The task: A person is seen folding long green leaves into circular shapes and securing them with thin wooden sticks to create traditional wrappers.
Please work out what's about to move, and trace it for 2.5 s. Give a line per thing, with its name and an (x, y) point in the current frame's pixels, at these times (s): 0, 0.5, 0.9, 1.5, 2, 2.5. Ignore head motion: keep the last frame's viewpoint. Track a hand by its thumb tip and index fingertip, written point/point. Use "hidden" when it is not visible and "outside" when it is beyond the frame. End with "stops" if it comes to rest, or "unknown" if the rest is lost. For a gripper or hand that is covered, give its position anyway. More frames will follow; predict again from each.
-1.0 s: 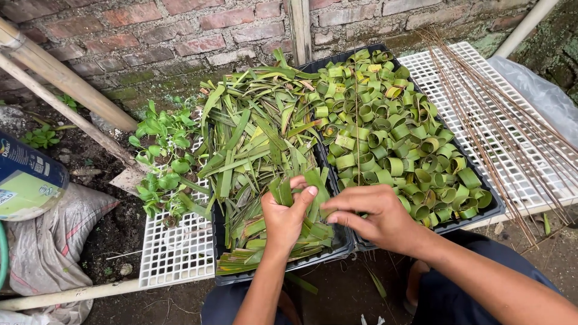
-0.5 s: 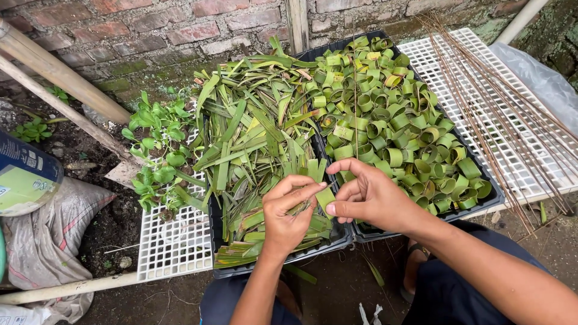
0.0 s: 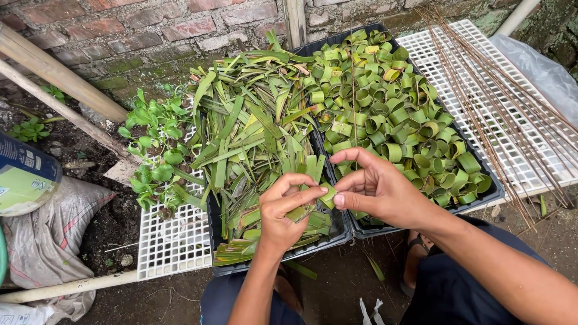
green leaf strip: (328, 196) (328, 195) (327, 184) (326, 186) (322, 183) (328, 184)
small bunch of green leaf strips: (298, 203) (302, 221) (288, 202) (288, 203) (292, 205) (298, 209)
left hand: (317, 190)/(328, 190) (326, 202)/(329, 195) (315, 190)/(315, 183) (315, 194)/(317, 184) (321, 194)/(321, 184) (331, 196)/(333, 192)
right hand: (334, 203)/(329, 161) (339, 195)/(331, 165) (339, 194)/(335, 173) (339, 196)/(333, 180) (333, 199)/(330, 179) (338, 195)/(335, 178)

